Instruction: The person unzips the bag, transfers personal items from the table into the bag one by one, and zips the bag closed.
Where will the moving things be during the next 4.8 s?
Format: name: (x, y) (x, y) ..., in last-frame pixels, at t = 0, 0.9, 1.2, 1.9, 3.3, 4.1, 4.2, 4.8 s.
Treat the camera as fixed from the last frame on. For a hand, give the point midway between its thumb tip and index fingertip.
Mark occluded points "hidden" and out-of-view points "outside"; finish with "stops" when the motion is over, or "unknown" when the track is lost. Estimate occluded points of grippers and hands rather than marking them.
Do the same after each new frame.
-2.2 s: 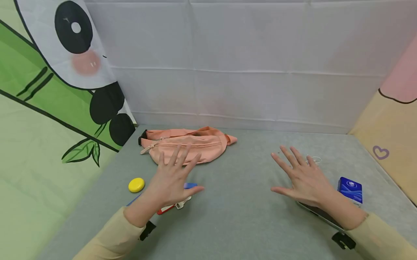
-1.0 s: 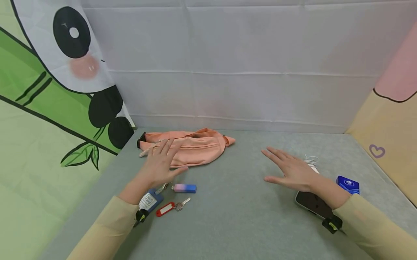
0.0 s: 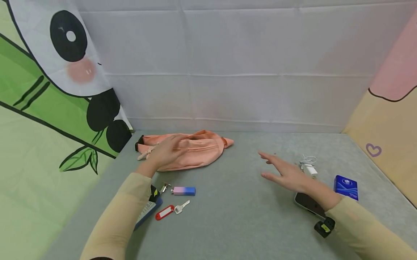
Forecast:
pink waist bag: (186, 151) (187, 152) (187, 151) (197, 153) (245, 187) (252, 214) (251, 214) (247, 214)
left hand: (184, 142) (183, 142) (182, 143) (187, 142) (227, 165) (238, 187) (237, 190) (218, 176)
right hand: (254, 162) (255, 155) (259, 154) (276, 150) (270, 148) (257, 154) (257, 155) (252, 156)

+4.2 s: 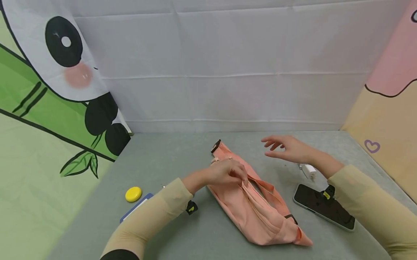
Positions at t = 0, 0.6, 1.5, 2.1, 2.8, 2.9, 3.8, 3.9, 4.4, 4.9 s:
pink waist bag: (255, 203) (250, 204) (255, 203) (257, 197) (257, 196) (257, 196) (256, 193) (255, 193) stops
left hand: (239, 182) (219, 170) (225, 162) (227, 159) (227, 157) (226, 157) (225, 154) stops
right hand: (256, 147) (251, 149) (246, 146) (237, 149) (236, 151) (237, 152) (239, 155) (240, 155) (244, 162) (249, 170)

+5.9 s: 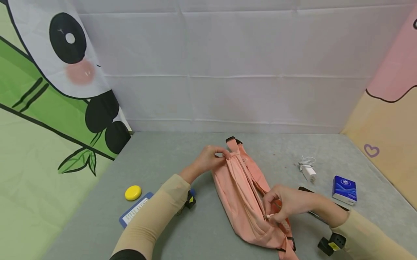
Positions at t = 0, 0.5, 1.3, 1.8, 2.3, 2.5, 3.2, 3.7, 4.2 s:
pink waist bag: (248, 201) (249, 201) (250, 199) (250, 199) (250, 199) (250, 200) (248, 201) (245, 191) (245, 196)
left hand: (222, 158) (221, 158) (223, 157) (223, 157) (222, 159) (222, 159) (221, 175) (205, 164) (213, 168)
right hand: (263, 219) (258, 200) (247, 175) (244, 177) (245, 176) (244, 176) (248, 174) (261, 170) (254, 174)

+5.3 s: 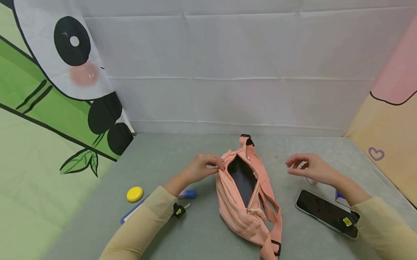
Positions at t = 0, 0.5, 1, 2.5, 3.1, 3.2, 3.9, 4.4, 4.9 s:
white charger with cable: (311, 180) (311, 180) (313, 173) (292, 155) (262, 157) (257, 158) (243, 173) (240, 176) (242, 185)
right hand: (280, 168) (296, 162) (301, 167) (283, 157) (257, 158) (252, 160) (237, 172) (232, 176) (231, 179)

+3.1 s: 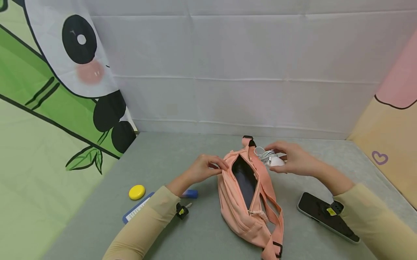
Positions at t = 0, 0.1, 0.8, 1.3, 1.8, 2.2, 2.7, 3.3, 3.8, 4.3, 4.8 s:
white charger with cable: (272, 159) (266, 161) (251, 174) (247, 177) (249, 186) (250, 197) stops
right hand: (261, 159) (255, 161) (240, 172) (235, 176) (234, 179) (243, 171) (246, 176) (253, 165) (251, 168) (263, 171) (285, 182)

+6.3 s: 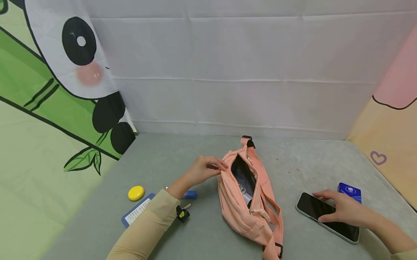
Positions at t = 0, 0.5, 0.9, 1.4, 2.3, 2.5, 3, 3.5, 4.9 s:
black smartphone: (328, 217) (330, 213) (329, 211) (327, 214) (335, 193) (330, 182) (305, 164) (280, 164) (250, 176)
right hand: (307, 206) (306, 207) (306, 207) (307, 208) (312, 188) (309, 177) (280, 161) (260, 154) (238, 162)

